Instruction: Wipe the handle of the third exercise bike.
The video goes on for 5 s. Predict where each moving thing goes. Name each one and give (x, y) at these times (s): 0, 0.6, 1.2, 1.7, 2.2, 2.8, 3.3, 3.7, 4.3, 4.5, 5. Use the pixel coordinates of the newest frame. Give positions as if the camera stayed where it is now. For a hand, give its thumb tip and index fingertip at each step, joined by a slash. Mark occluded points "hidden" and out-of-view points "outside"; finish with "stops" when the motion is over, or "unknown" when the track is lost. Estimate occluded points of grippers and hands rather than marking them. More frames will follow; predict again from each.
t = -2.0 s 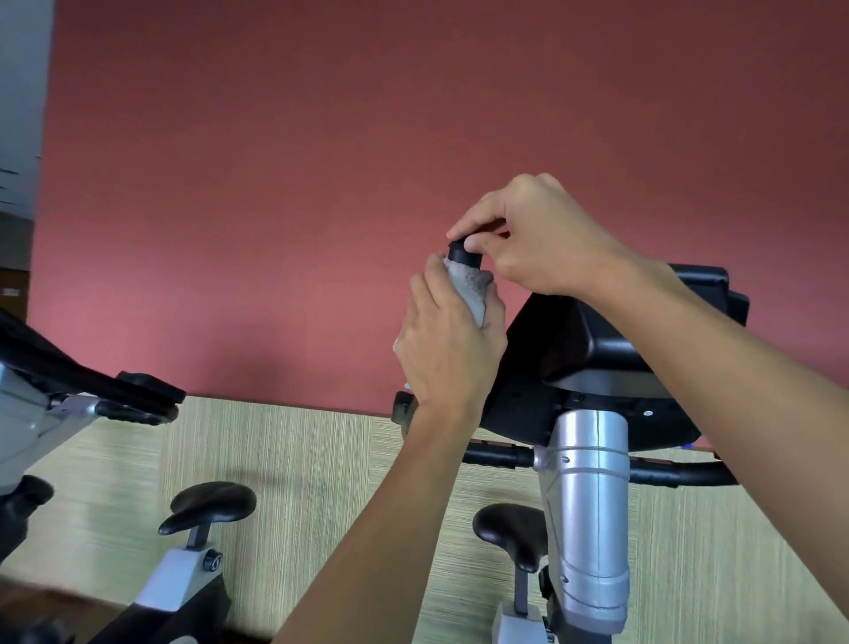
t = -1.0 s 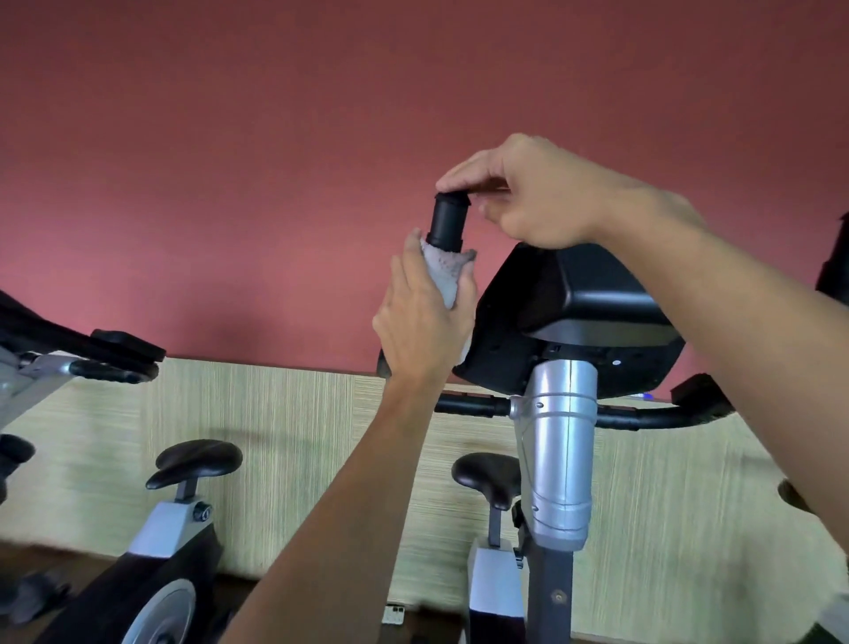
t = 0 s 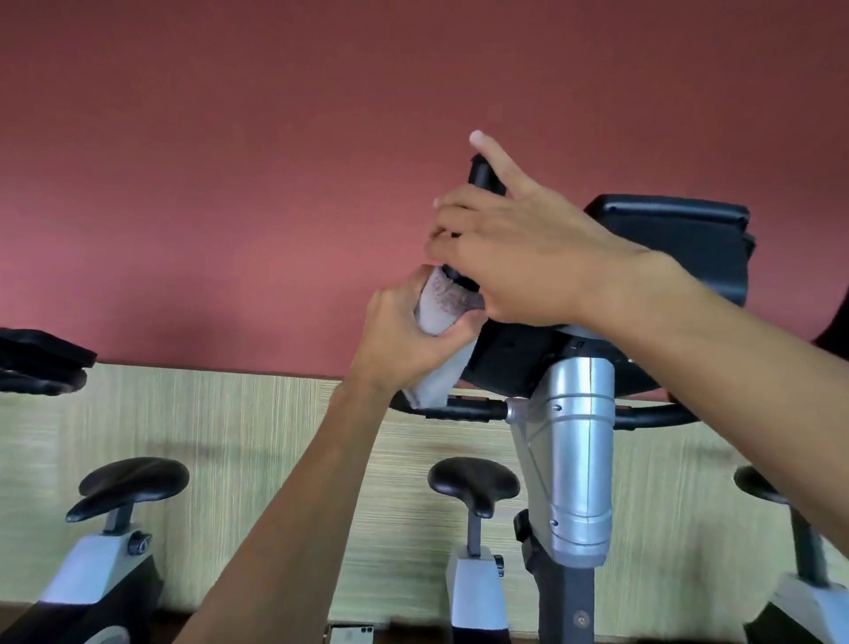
small grey cleaning cloth: (440, 323) (449, 326) (443, 342) (432, 325) (432, 329) (415, 353) (388, 383) (383, 396) (386, 388) (384, 396) (405, 360)
left hand: (479, 304)/(451, 298) (477, 308)/(445, 305) (458, 345)/(414, 314) (461, 333)/(406, 295) (448, 322)/(398, 294) (430, 344)/(378, 321) (405, 384)/(358, 346) (393, 386)/(352, 364) (397, 379)/(357, 356) (395, 389)/(358, 365) (410, 357)/(380, 323)
right hand: (473, 276)/(445, 257) (498, 258)/(461, 247) (499, 303)/(442, 248) (472, 294)/(444, 254) (496, 326)/(443, 263) (421, 376)/(407, 319) (400, 383)/(395, 333) (387, 392)/(381, 341) (396, 389)/(384, 345) (393, 389)/(384, 347) (419, 366)/(406, 335)

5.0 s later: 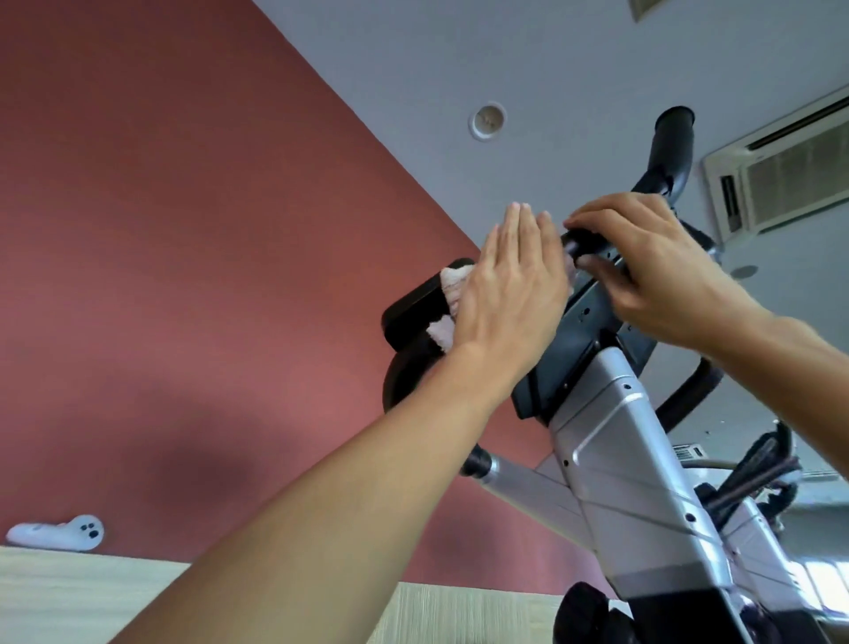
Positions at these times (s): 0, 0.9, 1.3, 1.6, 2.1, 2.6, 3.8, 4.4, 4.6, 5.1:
small grey cleaning cloth: (494, 295) (502, 295) (502, 297) (499, 300) (549, 207) (639, 194) (571, 251) (565, 243) (642, 228) (642, 225)
left hand: (554, 262)/(525, 212) (558, 276)/(529, 248) (559, 269)/(529, 255) (552, 291)/(532, 259) (581, 188)/(563, 208) (653, 145)/(645, 212) (597, 220)/(565, 267) (608, 198)/(568, 249) (689, 194)/(627, 234) (684, 198)/(626, 229)
right hand: (585, 263)/(575, 225) (586, 261)/(580, 210) (581, 241)/(592, 235) (580, 243)/(586, 232) (636, 143)/(622, 162) (663, 154)/(653, 169) (656, 162)/(650, 174) (661, 171)/(649, 182) (661, 171)/(648, 180) (657, 161)/(653, 183)

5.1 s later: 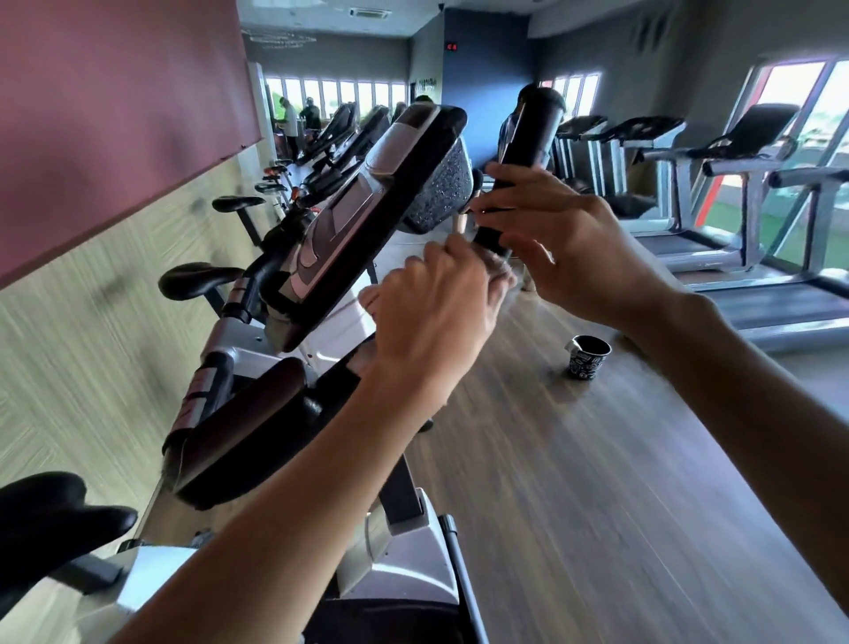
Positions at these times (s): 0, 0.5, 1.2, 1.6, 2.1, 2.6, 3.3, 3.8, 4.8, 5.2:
small grey cleaning cloth: (458, 285) (432, 307) (365, 311) (316, 352) (267, 421) (222, 447) (260, 422) (202, 459) (193, 478) (186, 479)
left hand: (497, 287)/(443, 275) (492, 287)/(428, 283) (411, 235)/(360, 260) (327, 303)/(323, 305) (280, 400)/(299, 324) (224, 448)/(253, 362) (290, 434)/(281, 343) (205, 465)/(244, 412) (213, 488)/(215, 438) (202, 487)/(211, 443)
right hand: (505, 219)/(485, 213) (511, 227)/(485, 215) (489, 238)/(468, 227) (371, 320)/(361, 303) (381, 357)/(399, 296) (398, 359)/(380, 300) (392, 379)/(385, 305) (375, 386)/(389, 312) (211, 382)/(255, 368) (202, 387)/(263, 362)

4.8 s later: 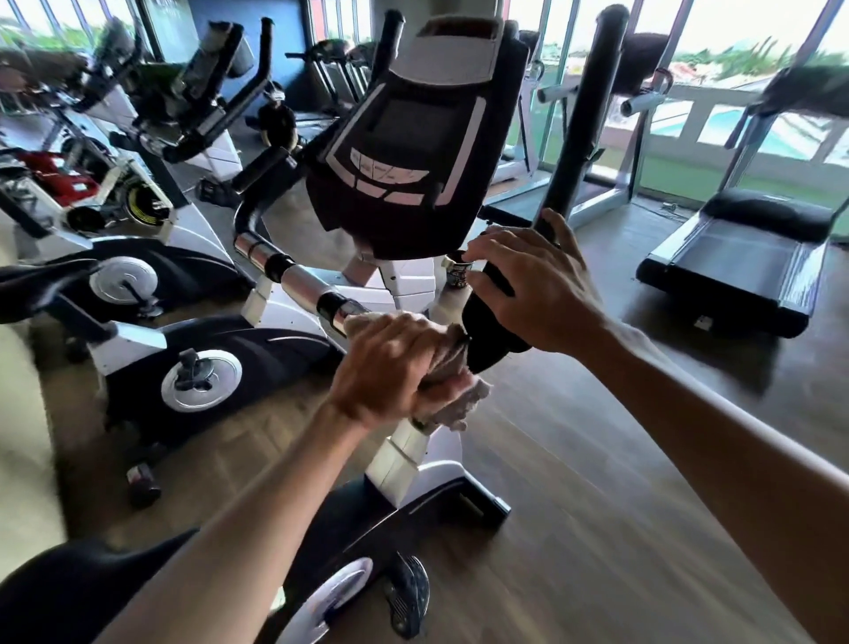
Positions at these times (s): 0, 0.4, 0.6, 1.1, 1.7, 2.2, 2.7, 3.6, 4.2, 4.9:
small grey cleaning cloth: (435, 372) (443, 369) (441, 364) (442, 365) (390, 351) (374, 345) (354, 331) (333, 319) (360, 335) (388, 353)
left hand: (464, 367)/(438, 336) (482, 356)/(440, 339) (480, 350)/(437, 341) (489, 353)/(444, 348) (421, 358)/(404, 323) (393, 332)/(395, 320) (371, 309)/(372, 308) (350, 295)/(351, 298) (380, 312)/(375, 313) (421, 337)/(409, 338)
right hand: (471, 270)/(468, 261) (463, 277)/(464, 257) (463, 285)/(466, 250) (464, 282)/(465, 266) (466, 286)/(464, 267) (428, 319)/(444, 298) (419, 333)/(425, 326) (417, 335)/(417, 330) (427, 337)/(434, 304) (472, 331)/(482, 275)

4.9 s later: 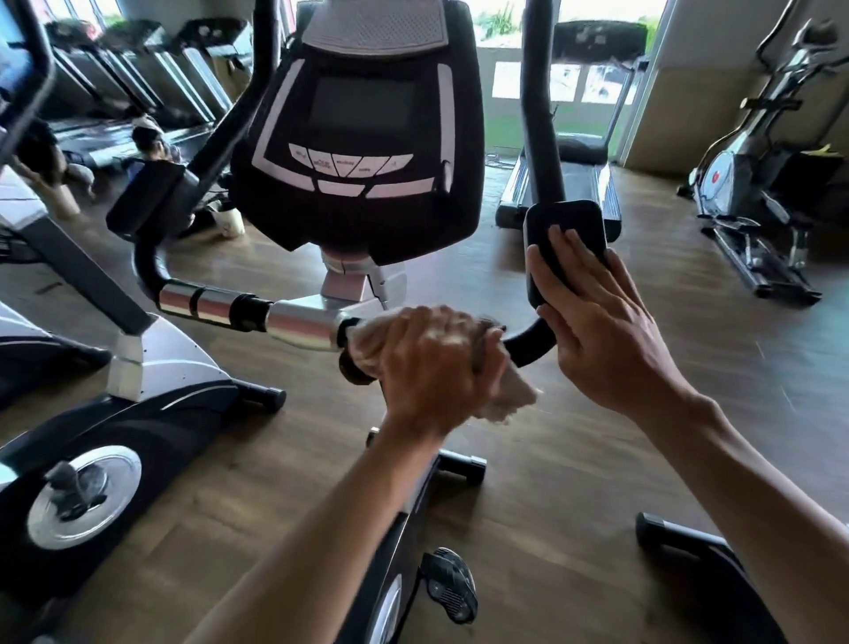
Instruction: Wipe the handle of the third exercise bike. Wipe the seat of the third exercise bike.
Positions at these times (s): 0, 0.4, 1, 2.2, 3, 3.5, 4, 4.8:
small grey cleaning cloth: (448, 359) (467, 359) (441, 359) (401, 342) (344, 581) outside outside outside
left hand: (488, 329)/(459, 336) (527, 352)/(486, 336) (495, 367)/(476, 326) (433, 317)/(401, 310) (319, 601)/(321, 590) outside outside outside
right hand: (552, 303)/(540, 245) (573, 305)/(552, 250) (574, 305)/(551, 254) (537, 370)/(514, 334) (378, 555)/(346, 540) outside outside outside

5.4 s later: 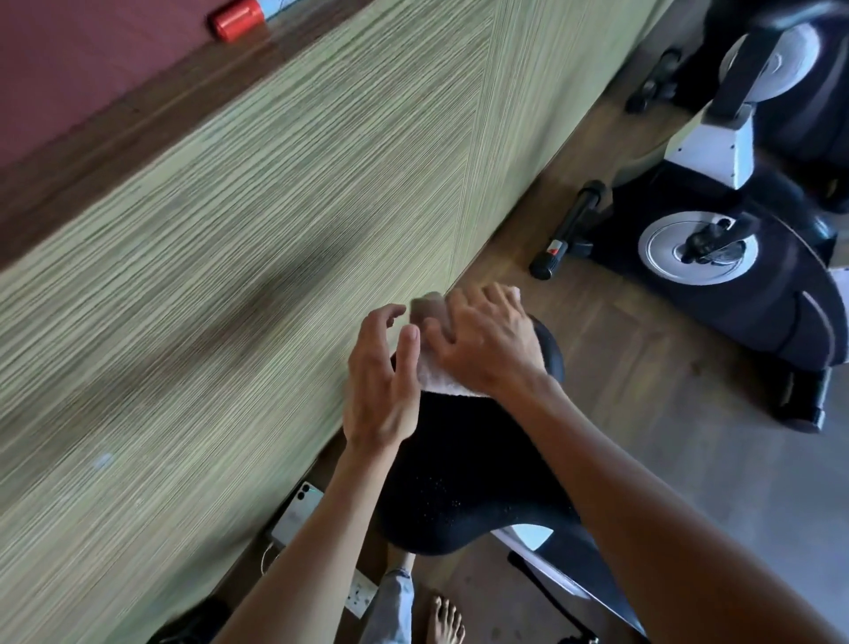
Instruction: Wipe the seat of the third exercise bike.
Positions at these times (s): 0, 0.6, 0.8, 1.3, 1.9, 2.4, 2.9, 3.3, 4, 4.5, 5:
small grey cleaning cloth: (451, 345) (450, 354) (504, 407) (429, 369) (514, 344) (510, 413) (470, 413) (508, 423) (423, 403) (406, 422) (419, 396)
left hand: (406, 316)/(406, 307) (411, 320)/(409, 306) (416, 321)/(415, 310) (392, 323)/(392, 308) (545, 322)/(503, 315) (556, 414)/(519, 347) (519, 404)/(478, 340) (545, 419)/(533, 353) (436, 379)/(388, 343) (417, 410)/(379, 367) (428, 377)/(387, 341)
right hand: (433, 315)/(453, 315) (429, 336)/(449, 320) (485, 399)/(511, 342) (405, 339)/(420, 337) (564, 414)/(557, 388) (593, 428)/(576, 412) (549, 428)/(550, 382) (600, 425)/(589, 383) (482, 377)/(485, 337) (471, 356)/(463, 323) (473, 353)/(462, 324)

